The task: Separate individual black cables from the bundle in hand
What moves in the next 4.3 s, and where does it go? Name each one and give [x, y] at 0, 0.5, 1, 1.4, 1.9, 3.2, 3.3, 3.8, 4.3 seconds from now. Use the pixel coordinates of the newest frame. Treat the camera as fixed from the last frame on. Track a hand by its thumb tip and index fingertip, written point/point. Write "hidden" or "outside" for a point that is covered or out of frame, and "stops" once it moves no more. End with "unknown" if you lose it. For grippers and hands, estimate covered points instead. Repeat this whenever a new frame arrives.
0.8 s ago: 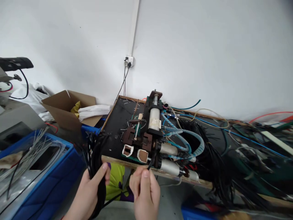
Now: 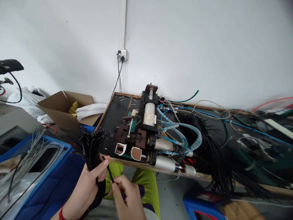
bundle of black cables: [93, 161] [88, 162] [90, 162] [89, 162] [89, 163] [67, 176] [66, 183] [65, 216] [87, 191]
single black cable: [113, 183] [122, 204] [118, 202] [116, 204] [114, 205] outside outside outside hidden
left hand: [108, 158]/[107, 158] [100, 155]/[101, 154] [99, 157]/[100, 160] [95, 155]/[99, 161] [97, 156]/[99, 161] [79, 174]/[79, 182] [78, 178]/[78, 185] [80, 210]/[83, 210] [97, 195]/[96, 208]
right hand: [112, 182]/[109, 188] [129, 168]/[126, 178] [125, 165]/[125, 177] [124, 164]/[124, 177] [124, 164]/[120, 171] outside outside outside [108, 188]/[102, 201]

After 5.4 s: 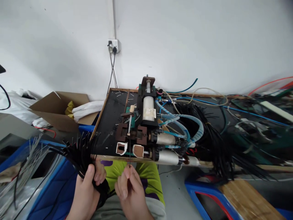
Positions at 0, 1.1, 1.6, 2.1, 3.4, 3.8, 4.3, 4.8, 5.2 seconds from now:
bundle of black cables: [86, 166] [88, 172] [97, 186] hidden [90, 171] [90, 170] [89, 174] [98, 179] [95, 177]
single black cable: [128, 177] [126, 178] [138, 213] hidden hidden hidden hidden hidden hidden
single black cable: hidden hidden hidden [124, 188] [124, 178] [124, 178] [127, 180] hidden hidden
left hand: [95, 160]/[97, 167] [101, 168]/[97, 178] [110, 184]/[108, 189] unknown

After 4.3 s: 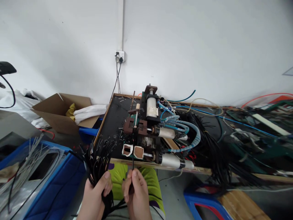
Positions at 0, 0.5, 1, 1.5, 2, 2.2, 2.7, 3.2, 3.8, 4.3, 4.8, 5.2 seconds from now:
bundle of black cables: [97, 172] [106, 178] [103, 175] [103, 170] [99, 167] [99, 167] [96, 171] [104, 178] [104, 177] [96, 170] [94, 169] [93, 170]
single black cable: hidden hidden [137, 187] [130, 178] [131, 174] [130, 174] [132, 178] hidden hidden hidden hidden hidden
single black cable: hidden hidden hidden hidden hidden hidden hidden hidden [141, 188] [133, 176] stops
left hand: [111, 168]/[105, 179] [120, 178]/[113, 189] [116, 171]/[114, 181] [118, 164]/[113, 171] [114, 162]/[106, 174] [109, 162]/[109, 170] [109, 166]/[104, 178] [119, 177]/[109, 192] [117, 174]/[116, 186] [111, 163]/[109, 163] [110, 163]/[107, 164] [106, 164]/[107, 169]

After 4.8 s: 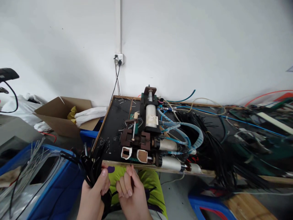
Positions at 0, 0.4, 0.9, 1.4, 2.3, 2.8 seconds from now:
bundle of black cables: [92, 174] [92, 174] [93, 178] [95, 176] [98, 173] [95, 169]
single black cable: [131, 178] [131, 179] [145, 191] hidden hidden hidden
single black cable: hidden hidden hidden [129, 186] [120, 185] [130, 174]
left hand: [108, 167]/[106, 168] [104, 168]/[106, 172] [107, 173]/[102, 186] unknown
right hand: [132, 166]/[129, 175] [131, 166]/[128, 175] [145, 192]/[138, 202] [128, 188]/[124, 191] [124, 184]/[120, 198] [131, 166]/[128, 175]

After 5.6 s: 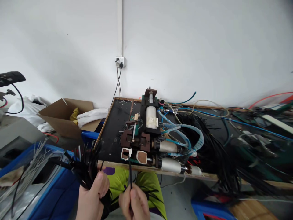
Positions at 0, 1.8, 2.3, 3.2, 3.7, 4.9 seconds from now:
bundle of black cables: [88, 175] hidden [102, 170] [102, 161] [99, 158] [99, 163]
single black cable: hidden [131, 181] [121, 170] [125, 176] [132, 171] [130, 187]

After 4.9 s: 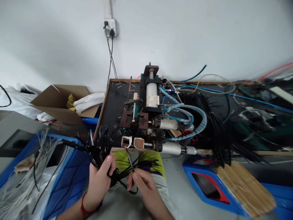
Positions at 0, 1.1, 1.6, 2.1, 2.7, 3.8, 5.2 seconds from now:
bundle of black cables: [99, 156] [104, 159] [101, 154] [97, 149] [97, 151] [113, 164] hidden
single black cable: hidden [139, 165] [122, 164] [132, 159] [131, 158] [150, 182] hidden
left hand: [112, 153]/[111, 162] [116, 156]/[117, 166] [118, 151]/[114, 155] [112, 144]/[110, 145] [112, 145]/[107, 149] [127, 162]/[122, 171] unknown
right hand: [135, 170]/[131, 185] [143, 157]/[135, 162] [121, 164]/[120, 172] [133, 153]/[130, 162] [132, 152]/[129, 161] [161, 172]/[160, 183] [127, 162]/[122, 166]

